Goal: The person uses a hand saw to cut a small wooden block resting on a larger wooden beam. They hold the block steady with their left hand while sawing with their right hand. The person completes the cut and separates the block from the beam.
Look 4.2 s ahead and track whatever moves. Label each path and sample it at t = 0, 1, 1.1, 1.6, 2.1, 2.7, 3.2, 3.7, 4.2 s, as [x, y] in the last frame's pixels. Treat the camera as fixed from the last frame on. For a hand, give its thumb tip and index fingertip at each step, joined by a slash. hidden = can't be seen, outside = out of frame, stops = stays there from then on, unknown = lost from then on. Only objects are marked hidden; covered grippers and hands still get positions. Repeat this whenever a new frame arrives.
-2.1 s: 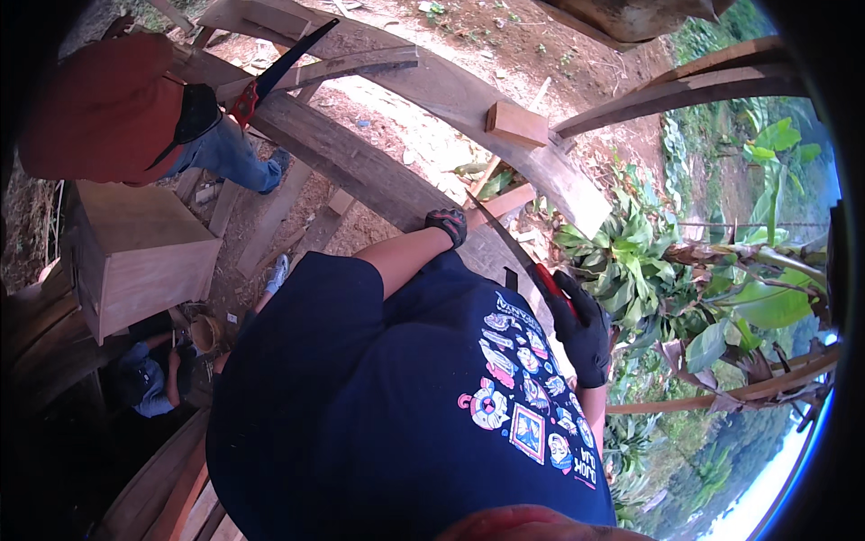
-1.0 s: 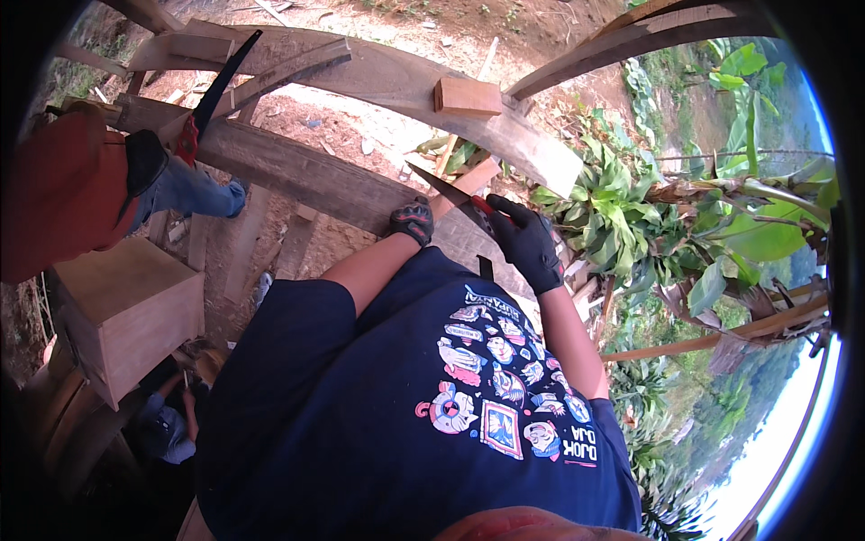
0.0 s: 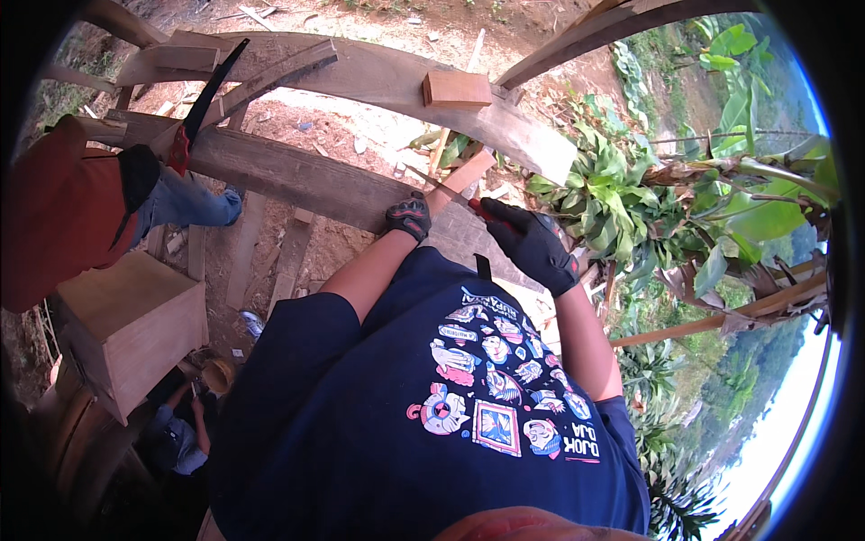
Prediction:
hand saw with red handle and narrow steel blade: [457, 197] [564, 279] [546, 268] [485, 216] [439, 183] [497, 214] [517, 233] [430, 163] [417, 167]
short reddish wooden plank: [435, 199] [422, 190] [420, 185] [412, 181] [412, 187] [407, 188] [411, 180] stops
left hand: [424, 211]/[415, 203] [414, 211]/[398, 187] [413, 207]/[394, 178] [418, 214]/[389, 170] [419, 213]/[391, 173] [411, 214]/[385, 176] [383, 169]/[369, 182] [387, 168]/[379, 179] [384, 171]/[377, 178]
right hand: [493, 226]/[485, 203] [591, 322]/[593, 304] [580, 319]/[583, 298] [520, 266]/[520, 237] [474, 213]/[470, 194] [541, 252]/[537, 230] [568, 287]/[567, 264] [463, 194]/[459, 172] [454, 195]/[449, 176]

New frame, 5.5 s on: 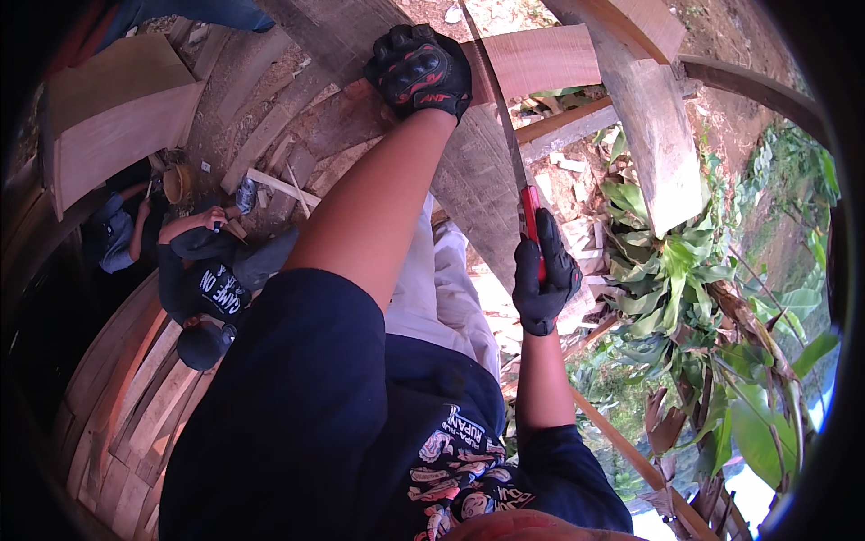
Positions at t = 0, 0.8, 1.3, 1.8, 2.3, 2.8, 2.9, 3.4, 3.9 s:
hand saw with red handle and narrow steel blade: [515, 156] [502, 165] [512, 150] [511, 82] [506, 117] [503, 128] [500, 130] [495, 100] [502, 71]
short reddish wooden plank: [477, 73] [463, 68] [445, 66] [445, 57] [442, 62] [441, 65] [443, 66] [440, 69] [445, 65]
left hand: [440, 39]/[422, 41] [427, 41]/[406, 37] [419, 40]/[400, 41] [434, 50]/[412, 47] [428, 46]/[408, 42] [422, 47]/[405, 48] [418, 47]/[399, 45] [430, 63]/[409, 46] [428, 50]/[407, 46]
right hand: [527, 244]/[539, 212] [516, 244]/[526, 214] [512, 249]/[532, 216] [494, 169]/[522, 126] [502, 211]/[524, 174] [507, 231]/[524, 202] [506, 234]/[519, 204] [496, 199]/[516, 159] [491, 163]/[518, 122]

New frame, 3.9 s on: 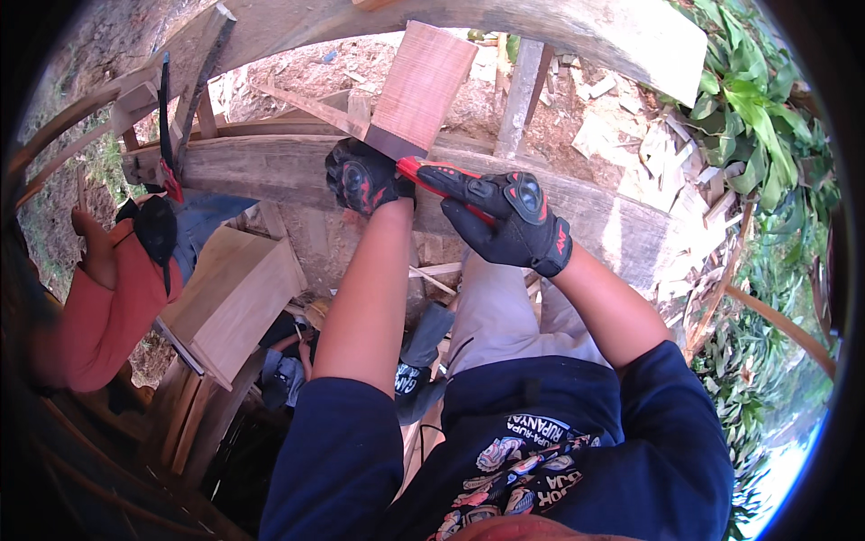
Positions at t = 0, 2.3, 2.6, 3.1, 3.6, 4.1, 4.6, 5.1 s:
hand saw with red handle and narrow steel blade: [385, 147] [436, 169] [369, 134] [426, 167] [425, 166] [394, 144] [421, 147] [412, 134]
short reddish wooden plank: [399, 134] [401, 141] [406, 128] [406, 136] [402, 140] [407, 131] [420, 129] [421, 122]
left hand: [374, 139]/[363, 147] [386, 143]/[359, 146] [391, 141]/[361, 139] [395, 145]/[368, 142] [383, 147]/[358, 148] [386, 141]/[368, 143] [376, 132]/[367, 136] [371, 123]/[369, 130]
right hand: [453, 209]/[429, 171] [511, 233]/[488, 200] [439, 199]/[415, 161] [500, 244]/[482, 212] [500, 237]/[479, 201] [470, 206]/[446, 170] [485, 193]/[463, 162] [485, 178]/[467, 144]

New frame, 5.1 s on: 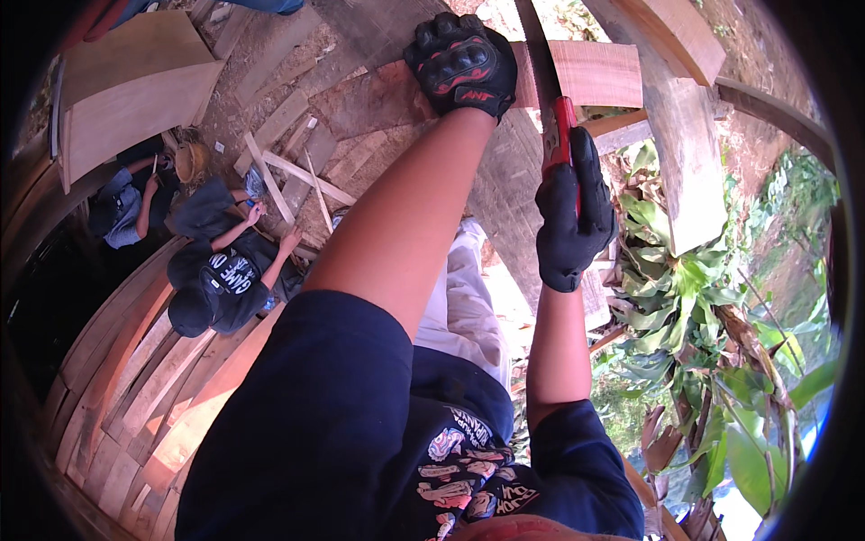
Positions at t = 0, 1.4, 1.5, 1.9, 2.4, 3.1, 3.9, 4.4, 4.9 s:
hand saw with red handle and narrow steel blade: [547, 84] [539, 69] [542, 77] [543, 113] [545, 130] [548, 138] [542, 89] [546, 95] [539, 71]
right hand: [563, 171]/[579, 137] [554, 155]/[570, 120] [556, 162]/[573, 127] [553, 205]/[569, 171] [551, 212]/[566, 178] [557, 218]/[569, 186] [549, 176]/[564, 141] [557, 178]/[576, 144] [548, 158]/[565, 121]

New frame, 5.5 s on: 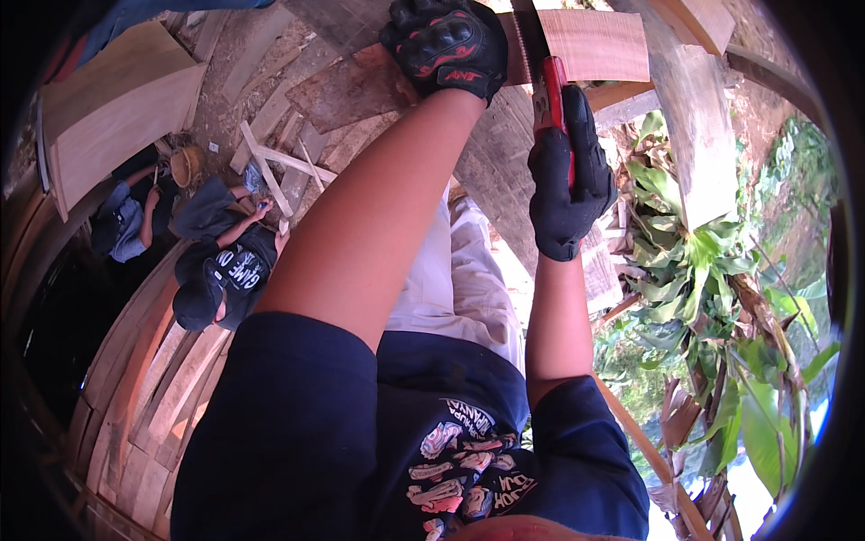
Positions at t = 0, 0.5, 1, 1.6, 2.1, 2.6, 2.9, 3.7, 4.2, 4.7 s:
hand saw with red handle and narrow steel blade: [537, 51] [533, 114] [542, 134] [541, 124] [540, 83] [541, 97] [541, 76] [544, 147] [546, 142] [544, 76]
left hand: [465, 9]/[449, 8] [466, 11]/[445, 14] [456, 11]/[441, 11] [463, 10]/[445, 7] [465, 13]/[449, 11] [471, 13]/[450, 12] [470, 10]/[454, 11] [469, 9]/[452, 9] [461, 10]/[441, 6] outside/[435, 5]
right hand: [553, 144]/[572, 102] [543, 201]/[562, 165] [547, 217]/[562, 181] [551, 209]/[568, 173] [542, 171]/[562, 134] [553, 187]/[573, 146] [549, 173]/[569, 132] [544, 239]/[566, 202] [548, 226]/[564, 188] [560, 154]/[575, 114]

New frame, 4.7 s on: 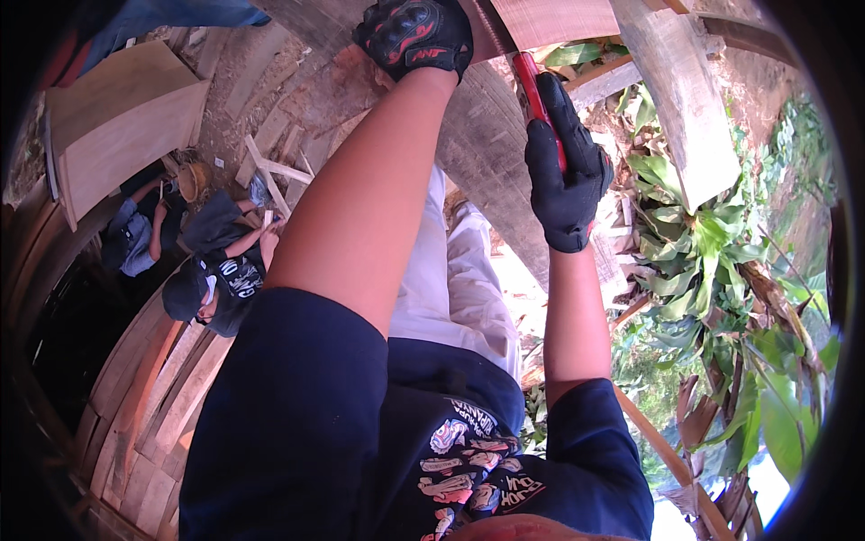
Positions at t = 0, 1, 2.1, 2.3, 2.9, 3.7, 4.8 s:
hand saw with red handle and narrow steel blade: [511, 51] [498, 26] [530, 89] [504, 29] [519, 46] [544, 118] [553, 102]
left hand: outside/[412, 4] outside/[434, 1] outside/[425, 3] outside/[426, 4] outside/[423, 4] outside/[414, 6] outside/[422, 5]
right hand: [537, 127]/[547, 85] [535, 112]/[542, 66] [559, 175]/[566, 133] [538, 110]/[542, 66] [559, 134]/[563, 90] [573, 208]/[578, 170] [593, 210]/[600, 163]

